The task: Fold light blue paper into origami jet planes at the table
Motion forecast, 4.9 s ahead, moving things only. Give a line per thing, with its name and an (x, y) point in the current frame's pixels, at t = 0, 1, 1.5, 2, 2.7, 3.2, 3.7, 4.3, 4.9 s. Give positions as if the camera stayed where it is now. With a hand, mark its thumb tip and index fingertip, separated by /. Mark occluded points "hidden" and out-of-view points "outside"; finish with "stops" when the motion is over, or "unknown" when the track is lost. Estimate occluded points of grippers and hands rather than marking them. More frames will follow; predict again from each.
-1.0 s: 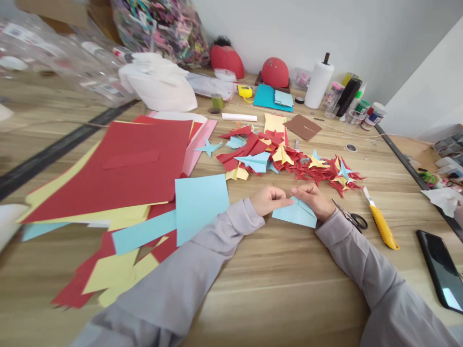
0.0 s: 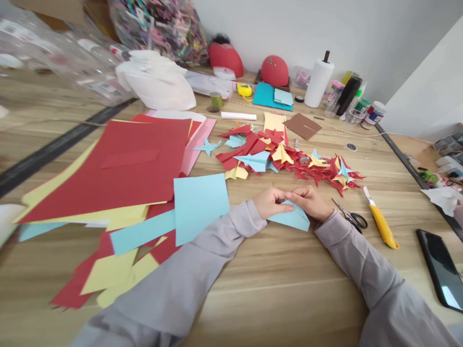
light blue folded origami paper: (292, 217) (292, 212) (291, 211) (290, 211) (296, 203) (300, 198) (291, 205) (286, 204) (284, 204)
right hand: (286, 196)/(300, 207) (288, 195)/(293, 207) (287, 196)/(289, 206) (287, 197)/(287, 207) (295, 192)/(296, 198) (297, 188)/(297, 196) (289, 198)/(287, 203) (288, 198)/(295, 207) (286, 198)/(299, 206)

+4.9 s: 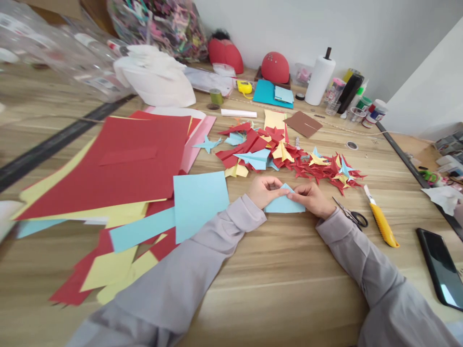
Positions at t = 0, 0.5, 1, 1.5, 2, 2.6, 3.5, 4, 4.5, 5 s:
light blue folded origami paper: (285, 202) (284, 199) (283, 195) (283, 195) (283, 195) (282, 192) (281, 192) (283, 196) (291, 203) (291, 208)
left hand: (292, 192)/(284, 192) (290, 191)/(285, 188) (287, 186)/(281, 182) (290, 188)/(284, 182) (289, 190)/(284, 185) (287, 187)/(280, 181) (286, 186)/(278, 182) (291, 191)/(284, 188) (294, 195)/(285, 197) (293, 196)/(285, 203)
right hand: (287, 196)/(299, 205) (286, 193)/(295, 203) (289, 188)/(296, 198) (288, 191)/(292, 197) (287, 192)/(294, 199) (294, 190)/(296, 196) (295, 189)/(294, 194) (288, 190)/(297, 200) (292, 188)/(296, 196) (289, 191)/(296, 197)

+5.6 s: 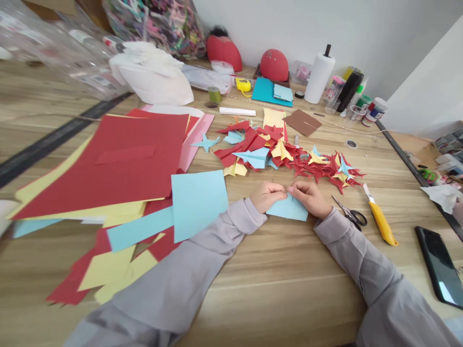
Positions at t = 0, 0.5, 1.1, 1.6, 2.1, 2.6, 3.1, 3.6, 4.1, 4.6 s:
light blue folded origami paper: (289, 208) (291, 207) (297, 198) (292, 205) (290, 199) stops
right hand: (286, 190)/(295, 199) (288, 189)/(295, 198) (298, 179)/(306, 191) (287, 191)/(294, 197) (286, 190)/(292, 196) (293, 182)/(297, 195) (288, 186)/(298, 195) (286, 189)/(298, 195) (285, 189)/(299, 195) (291, 181)/(301, 195)

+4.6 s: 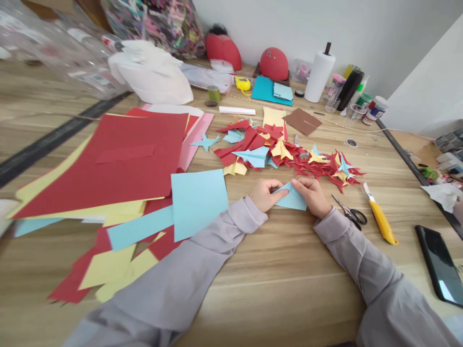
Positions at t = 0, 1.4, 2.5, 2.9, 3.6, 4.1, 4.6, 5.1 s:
light blue folded origami paper: (291, 199) (285, 195) (286, 198) (290, 207) (292, 207) (296, 198) (291, 205) (288, 209)
left hand: (291, 192)/(284, 196) (291, 188)/(287, 189) (291, 190)/(286, 184) (293, 200)/(284, 186) (295, 199)/(284, 184) (292, 188)/(290, 180) (291, 189)/(290, 184) (291, 196)/(288, 186)
right hand: (291, 180)/(301, 194) (287, 185)/(294, 194) (287, 185)/(294, 193) (285, 188)/(294, 197) (289, 185)/(298, 194) (297, 177)/(304, 189) (291, 184)/(301, 194) (287, 188)/(297, 199)

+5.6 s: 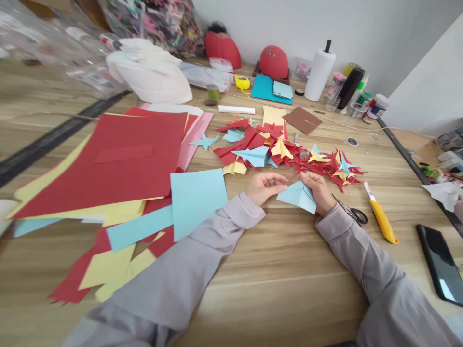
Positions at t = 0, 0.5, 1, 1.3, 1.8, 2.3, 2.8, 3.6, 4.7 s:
light blue folded origami paper: (298, 197) (289, 194) (283, 198) (282, 196) (283, 198) (280, 190) (281, 190) (284, 191) (286, 195)
left hand: (291, 188)/(288, 182) (291, 189)/(284, 184) (291, 188)/(284, 184) (289, 185)/(281, 181) (292, 189)/(284, 184) (285, 182)/(277, 175) (286, 181)/(277, 175) (287, 183)/(283, 175) (289, 186)/(288, 177)
right hand: (300, 174)/(306, 186) (292, 184)/(295, 190) (283, 194)/(291, 196) (283, 191)/(292, 194) (288, 186)/(293, 194) (293, 179)/(297, 190) (294, 179)/(295, 187) (289, 183)/(293, 188) (290, 184)/(293, 191)

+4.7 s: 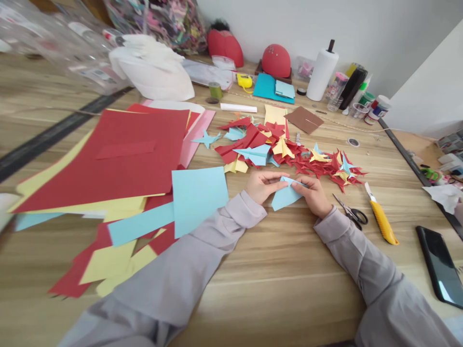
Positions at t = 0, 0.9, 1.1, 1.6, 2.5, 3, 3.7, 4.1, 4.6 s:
left hand: (291, 186)/(289, 176) (292, 188)/(288, 182) (292, 189)/(289, 183) (291, 191)/(291, 186) (287, 183)/(285, 179) (288, 184)/(285, 181) (290, 183)/(287, 182) stops

